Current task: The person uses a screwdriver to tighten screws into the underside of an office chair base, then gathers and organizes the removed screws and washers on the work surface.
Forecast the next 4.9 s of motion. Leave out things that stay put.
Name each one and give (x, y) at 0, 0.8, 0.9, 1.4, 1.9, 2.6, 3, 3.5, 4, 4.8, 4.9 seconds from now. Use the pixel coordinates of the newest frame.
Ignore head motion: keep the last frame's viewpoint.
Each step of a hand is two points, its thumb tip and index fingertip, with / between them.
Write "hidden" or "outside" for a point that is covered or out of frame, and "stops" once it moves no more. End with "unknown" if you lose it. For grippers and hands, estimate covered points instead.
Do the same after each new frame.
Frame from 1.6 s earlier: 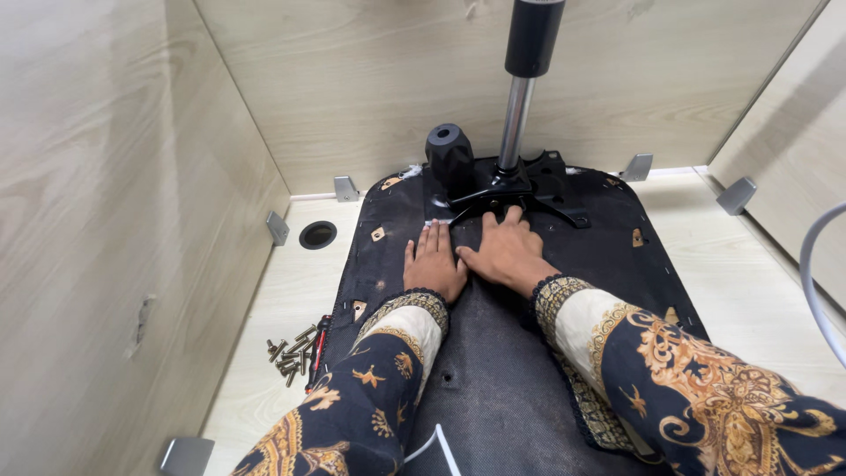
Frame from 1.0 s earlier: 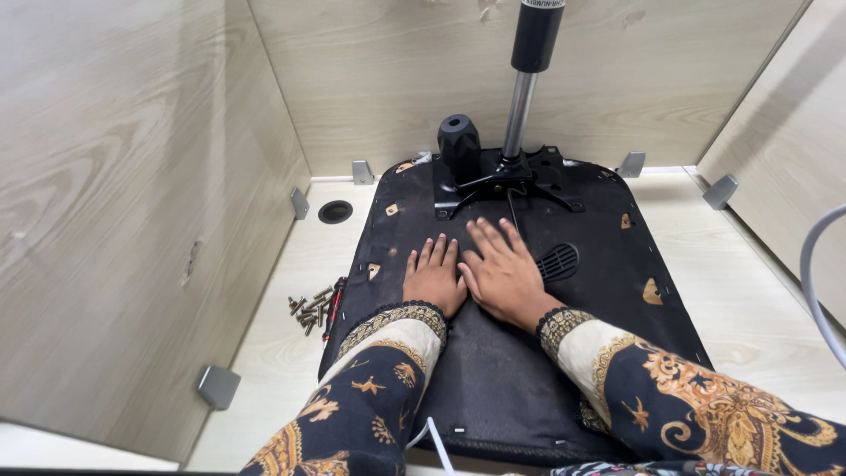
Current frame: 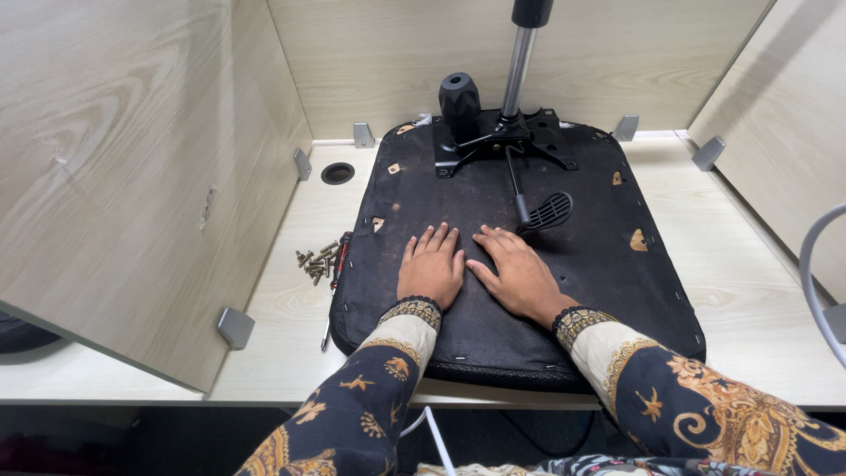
red and black handled screwdriver: (336, 279) (336, 279) (336, 279) (336, 279) (336, 279) (340, 281) (325, 294) (308, 287) (248, 356) (65, 430) (85, 419)
left hand: (460, 253)/(453, 229) (462, 256)/(453, 236) (461, 257)/(454, 236) (456, 255)/(453, 235) (336, 265)/(316, 249) (351, 277)/(341, 286) (329, 265)/(337, 295) (320, 270)/(325, 277) (294, 348)/(289, 354) (110, 415)/(114, 428) (127, 406)/(132, 420)
right hand: (473, 265)/(479, 236) (478, 263)/(484, 239) (478, 263)/(484, 239) (475, 262)/(482, 235) (374, 267)/(374, 254) (348, 260)/(363, 259) (354, 259)/(362, 251) (353, 277)/(359, 266) (283, 351)/(249, 320) (108, 419)/(130, 374) (108, 403)/(128, 363)

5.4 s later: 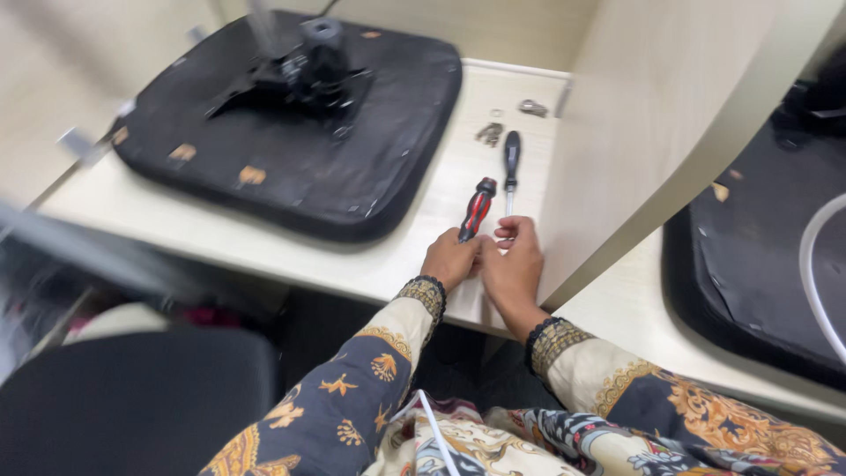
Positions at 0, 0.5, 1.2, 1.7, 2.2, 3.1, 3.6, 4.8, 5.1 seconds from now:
red and black handled screwdriver: (468, 231) (496, 205) (500, 187) (507, 189) (511, 182) (451, 233) (398, 254) (550, 375) (601, 374)
black handled screwdriver: (510, 182) (538, 194) (539, 193) (527, 201) (531, 189) (467, 243) (407, 273) (556, 382) (586, 380)
left hand: (480, 237)/(476, 249) (516, 219)/(516, 228) (516, 205)/(520, 216) (525, 198)/(529, 214) (532, 204)/(530, 217) (477, 259)/(468, 245) (393, 243)/(414, 286) (556, 380)/(523, 351) (567, 376)/(576, 341)
right hand: (486, 239)/(502, 226) (524, 235)/(557, 223) (526, 214)/(537, 231) (510, 223)/(527, 226) (525, 200)/(530, 214) (480, 185)/(491, 189) (411, 211)/(425, 206) (603, 335)/(588, 342) (657, 345)/(635, 351)

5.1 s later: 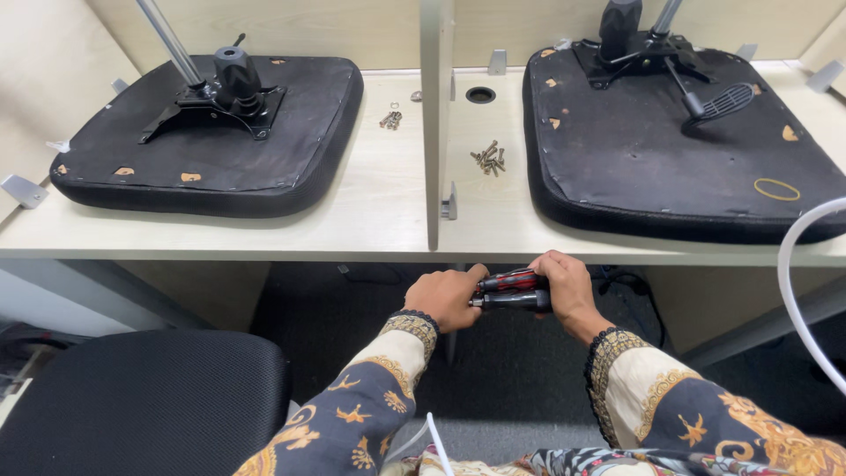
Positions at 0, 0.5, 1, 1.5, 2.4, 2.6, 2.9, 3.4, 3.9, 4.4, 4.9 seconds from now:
red and black handled screwdriver: (485, 284) (551, 217) (587, 174) (608, 130) (605, 125) stops
black handled screwdriver: (486, 301) (547, 236) (580, 189) (609, 142) (604, 139) (605, 140) (603, 142) (605, 135) stops
left hand: (478, 308)/(480, 278) (526, 237)/(522, 230) (554, 193)/(562, 174) (588, 138)/(602, 120) (586, 145)/(591, 127) (586, 142)/(593, 126) (583, 140)/(592, 123) (580, 128)/(581, 123) (597, 145)/(587, 132) (595, 146)/(580, 127) (623, 140)/(594, 116)
right hand: (542, 262)/(530, 273) (608, 185)/(594, 196) (634, 147)/(629, 145) (664, 112)/(653, 115) (654, 99)/(645, 109) (656, 103)/(646, 113) (655, 106)/(646, 116) (666, 99)/(661, 104) (667, 99)/(663, 103) (661, 105)/(653, 109) (657, 107)/(651, 111)

